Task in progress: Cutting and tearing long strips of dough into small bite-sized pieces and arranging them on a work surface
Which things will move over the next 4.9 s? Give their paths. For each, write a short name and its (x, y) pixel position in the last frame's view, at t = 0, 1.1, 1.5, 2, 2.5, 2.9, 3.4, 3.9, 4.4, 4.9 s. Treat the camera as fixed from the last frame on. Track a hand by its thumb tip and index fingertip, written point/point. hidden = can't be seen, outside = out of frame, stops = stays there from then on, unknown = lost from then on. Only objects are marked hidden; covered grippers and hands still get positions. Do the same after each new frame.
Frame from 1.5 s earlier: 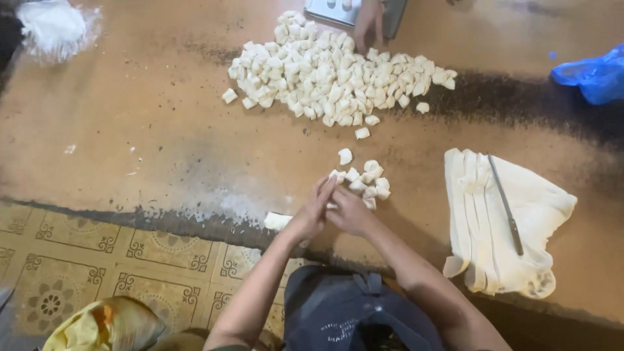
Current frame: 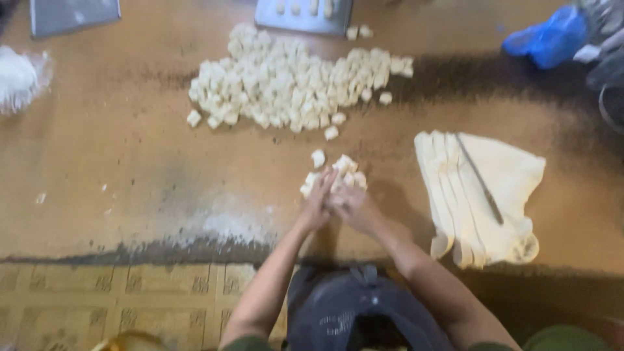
long dough strip: (327, 195) (325, 192) (325, 165) (362, 220) (372, 208) (364, 201) (350, 187) (366, 194) (382, 183) hidden
left hand: (327, 208)/(337, 170) (337, 197)/(312, 160) (339, 179)/(324, 145) (369, 222)/(380, 218) (377, 215)/(372, 220) (360, 208)/(371, 177) (351, 213)/(360, 170) (370, 199)/(366, 200) (382, 188)/(383, 186) (324, 195)/(315, 175)
right hand: (330, 204)/(330, 198) (346, 199)/(355, 168) (348, 196)/(354, 177) (367, 180)/(379, 174) (369, 190)/(378, 189) (366, 206)/(364, 199) (348, 196)/(358, 170) (364, 180)/(372, 182) (380, 180)/(380, 178) (376, 197)/(386, 169)

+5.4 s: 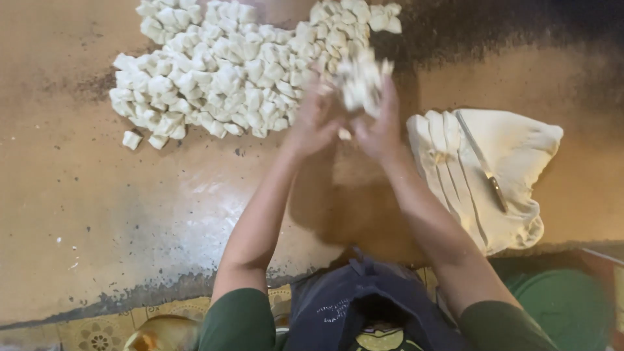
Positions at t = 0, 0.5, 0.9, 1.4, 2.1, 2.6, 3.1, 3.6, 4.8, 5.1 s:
long dough strip: (426, 168) (428, 186) (464, 250) (311, 251) (306, 229) (306, 225) (289, 227) (292, 218) (282, 220) (272, 226)
left hand: (362, 112)/(346, 99) (379, 227)/(375, 208) (438, 244)/(439, 222) (382, 292)/(395, 255) (349, 186)/(347, 175) (347, 188)/(345, 176) (358, 229)/(365, 228) (349, 205)/(347, 208) (330, 206)/(335, 197) (329, 230)/(325, 192)
right hand: (356, 117)/(388, 77) (406, 128)/(422, 114) (493, 282)/(514, 286) (365, 284)/(364, 285) (353, 190)/(355, 177) (334, 173)/(345, 133) (346, 181)/(363, 178) (341, 193)/(354, 189) (320, 196)/(327, 186) (328, 210)/(338, 175)

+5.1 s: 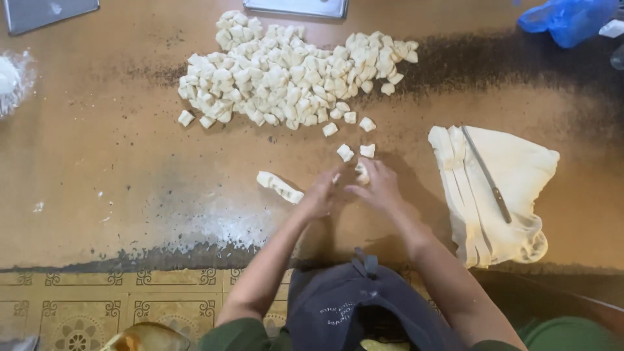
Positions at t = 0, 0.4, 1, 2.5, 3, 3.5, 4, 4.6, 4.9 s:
long dough strip: (295, 196) (305, 203) (300, 197) (343, 190) (351, 171) (344, 167) (342, 167) (347, 172) (355, 170)
left hand: (347, 200)/(348, 164) (354, 201)/(352, 194) (348, 192)/(346, 195) (366, 195)/(363, 199) (357, 173)/(362, 166) (346, 175)/(351, 140) (345, 173)/(351, 143) (345, 177)/(350, 145) (355, 177)/(357, 178)
right hand: (348, 188)/(360, 158) (348, 180)/(356, 179) (344, 168)/(352, 167) (362, 168)/(373, 173) (345, 175)/(350, 161) (343, 170)/(343, 163) (347, 170)/(352, 146) (356, 175)/(368, 153) (345, 170)/(351, 163)

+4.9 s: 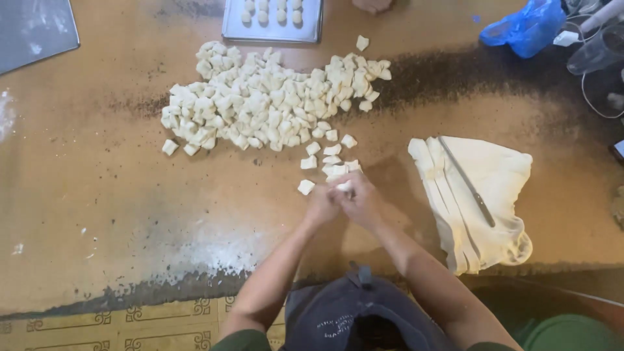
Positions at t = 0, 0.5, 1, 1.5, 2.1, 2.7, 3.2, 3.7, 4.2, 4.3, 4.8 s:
long dough strip: (341, 188) (337, 190) (330, 188) (348, 206) (359, 223) (356, 227) hidden hidden hidden hidden hidden
long dough strip: (438, 203) (438, 203) (438, 203) (438, 203) (438, 203) (438, 203) (438, 203) (437, 206) (436, 209) (438, 213) (493, 279)
handful of small dough pieces: (333, 164) (333, 164) (333, 164) (333, 164) (333, 164) (333, 164) (343, 150) (406, 44) (401, 55) stops
left hand: (342, 195)/(344, 195) (334, 197)/(346, 161) (333, 200)/(332, 168) (357, 210)/(365, 201) (360, 228)/(359, 231) (358, 236)/(364, 233) (341, 168)/(345, 139) (391, 73)/(379, 60) (380, 229)/(379, 214) (388, 239)/(388, 218) (430, 251)/(442, 255)
right hand: (331, 189)/(337, 182) (332, 193)/(332, 186) (334, 193)/(336, 170) (357, 201)/(368, 166) (357, 187)/(372, 182) (350, 192)/(363, 188) (331, 181)/(351, 135) (400, 76)/(439, 51) (415, 154)/(418, 148) (412, 181)/(413, 168) (572, 298)/(594, 317)

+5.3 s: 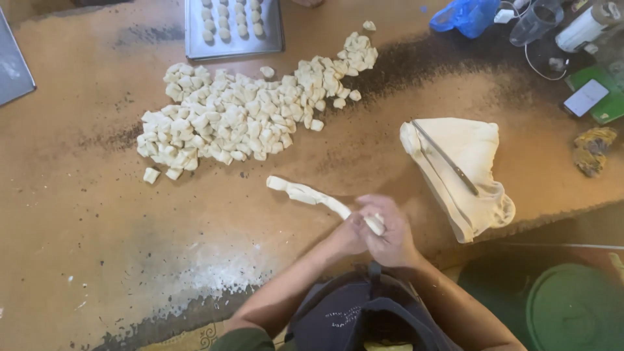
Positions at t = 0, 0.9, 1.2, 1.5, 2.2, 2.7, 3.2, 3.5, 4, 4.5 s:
long dough strip: (327, 201) (333, 194) (324, 192) (327, 196) (322, 189) (322, 188) (322, 195) (313, 191) (312, 193) (318, 191)
left hand: (386, 233)/(385, 227) (371, 209)/(363, 215) (358, 204)/(368, 173) (372, 204)/(363, 210) (361, 194)/(363, 168) (349, 196)/(358, 163) (368, 211)/(373, 206) (352, 189)/(364, 158) (344, 197)/(349, 161) (374, 196)/(373, 193)
right hand: (355, 216)/(363, 214) (365, 182)/(377, 188) (358, 201)/(362, 180) (365, 186)/(375, 188) (366, 179)/(366, 180) (361, 186)/(365, 164) (364, 183)/(375, 172) (347, 189)/(347, 180) (349, 190)/(350, 168) (358, 176)/(368, 160)

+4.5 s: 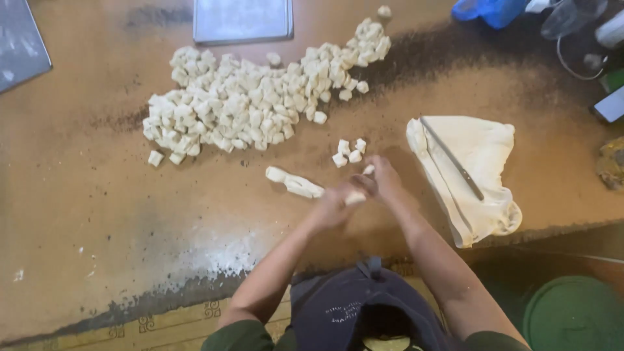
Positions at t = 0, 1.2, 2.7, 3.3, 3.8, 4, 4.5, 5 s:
long dough strip: (312, 190) (308, 188) (300, 184) (324, 193) (328, 182) (332, 178) (335, 185) (330, 193)
left hand: (367, 201)/(367, 197) (354, 203)/(349, 208) (337, 196)/(343, 169) (344, 197)/(344, 198) (322, 194)/(333, 148) (339, 186)/(340, 179) (328, 203)/(344, 158) (341, 197)/(344, 184)
right hand: (356, 177)/(367, 161) (351, 172)/(362, 175) (336, 186)/(343, 160) (337, 176)/(348, 164) (321, 192)/(322, 171) (327, 186)/(328, 169) (327, 197)/(328, 184) (338, 191)/(348, 163)

